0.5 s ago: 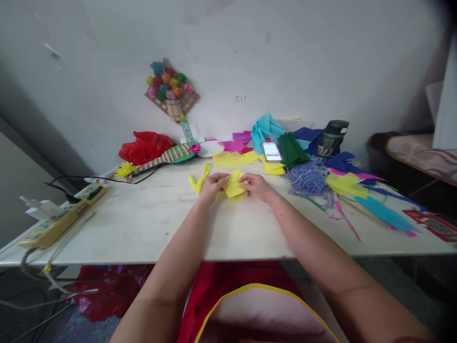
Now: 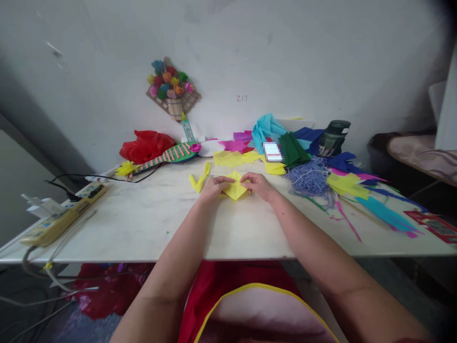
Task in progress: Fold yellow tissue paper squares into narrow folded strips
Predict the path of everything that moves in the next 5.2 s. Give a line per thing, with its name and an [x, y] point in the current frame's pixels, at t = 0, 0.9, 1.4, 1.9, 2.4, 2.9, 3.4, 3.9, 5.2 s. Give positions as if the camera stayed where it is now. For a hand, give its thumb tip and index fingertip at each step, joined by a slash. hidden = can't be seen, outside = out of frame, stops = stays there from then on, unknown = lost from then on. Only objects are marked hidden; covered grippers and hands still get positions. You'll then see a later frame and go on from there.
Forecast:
yellow tissue paper square: [235, 187] [234, 181] [233, 180] [235, 177] [236, 177] [234, 177] [235, 179] [238, 184] [238, 179]
left hand: [231, 185]/[234, 181] [230, 182]/[228, 178] [231, 182]/[229, 177] [231, 183]/[232, 179] [234, 183]/[234, 180] [231, 180]/[230, 180] [232, 182]/[232, 182] [236, 185]/[235, 186] [228, 176]/[226, 170]
right hand: [242, 184]/[242, 183] [246, 183]/[239, 173] [238, 187]/[233, 185] [236, 184]/[238, 187] [237, 184]/[241, 187] [238, 185]/[240, 185] [240, 182]/[241, 172] [239, 186]/[241, 184] [243, 181]/[248, 180]

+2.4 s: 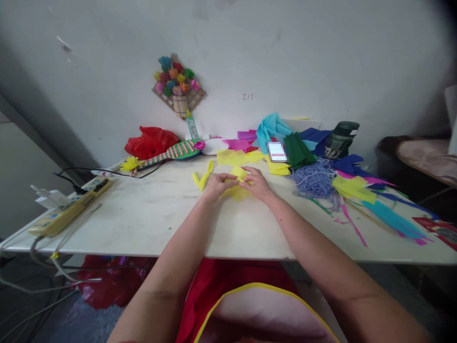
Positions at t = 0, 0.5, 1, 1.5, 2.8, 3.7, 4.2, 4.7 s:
left hand: [238, 182]/[237, 179] [234, 179]/[234, 179] [236, 181]/[235, 181] [239, 184]/[238, 185] [231, 175]/[230, 168] [235, 177]/[230, 182] stops
right hand: [240, 183]/[244, 187] [241, 184]/[243, 184] [244, 181]/[244, 171] [242, 185]/[245, 183] [247, 180]/[252, 179] [246, 174]/[249, 176] [240, 180]/[245, 183] [240, 182]/[246, 182]

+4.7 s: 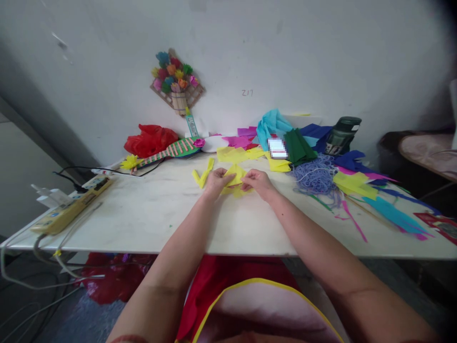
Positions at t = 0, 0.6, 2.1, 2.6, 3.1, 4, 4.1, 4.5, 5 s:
left hand: [236, 174]/[229, 176] [237, 175]/[230, 176] [241, 182]/[239, 186] [244, 183]/[242, 191] [243, 183]/[242, 193] [235, 178]/[234, 180] [237, 180]/[234, 183] stops
right hand: [240, 179]/[246, 179] [243, 174]/[247, 166] [241, 177]/[241, 176] [243, 177]/[240, 175] [241, 179]/[241, 178] [238, 187]/[237, 184] [238, 187]/[238, 185] [239, 183]/[241, 181] [239, 183]/[240, 181]

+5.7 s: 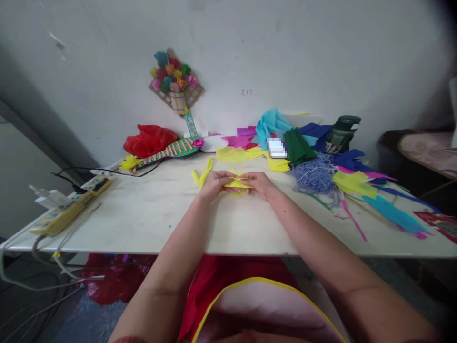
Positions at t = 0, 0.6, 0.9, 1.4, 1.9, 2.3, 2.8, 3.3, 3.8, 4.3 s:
left hand: [234, 180]/[235, 177] [234, 179]/[234, 179] [235, 181]/[236, 178] [234, 181]/[238, 179] [233, 180]/[237, 176] [236, 178]/[234, 184] [237, 179]/[233, 183] [236, 179]/[232, 181] [234, 172]/[231, 179] [229, 172]/[225, 180]
right hand: [240, 181]/[238, 178] [245, 182]/[238, 180] [247, 175]/[240, 180] [241, 178]/[239, 181] stops

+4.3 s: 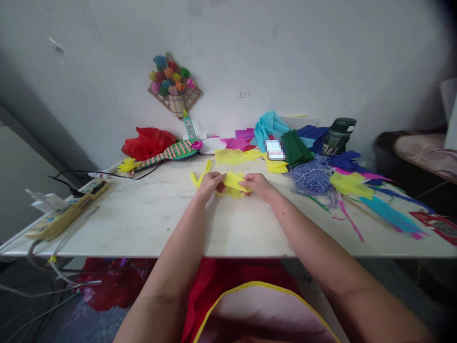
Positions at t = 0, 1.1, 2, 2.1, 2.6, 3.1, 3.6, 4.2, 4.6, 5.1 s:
left hand: [228, 174]/[224, 182] [235, 183]/[232, 183] [232, 184]/[231, 180] [231, 183]/[230, 179] [228, 183]/[229, 178] [227, 183]/[230, 179] [234, 181]/[229, 188] stops

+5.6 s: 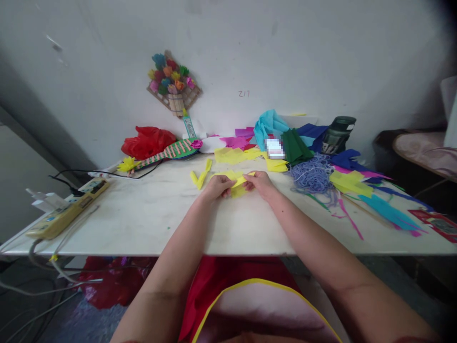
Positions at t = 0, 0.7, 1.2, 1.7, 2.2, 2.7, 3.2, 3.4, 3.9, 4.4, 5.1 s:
yellow tissue paper square: [239, 181] [241, 175] [238, 186] [238, 184] [239, 177] [238, 185] [236, 183] [237, 177] [231, 171] [186, 172] [188, 178]
left hand: [238, 182]/[230, 188] [223, 167]/[223, 174] [241, 185]/[234, 189] [240, 182]/[230, 189] [230, 171]/[220, 184] [241, 183]/[235, 188] [237, 179]/[226, 186] [233, 176]/[227, 183] [222, 171]/[220, 176] [183, 177]/[182, 176] [219, 181]/[212, 183]

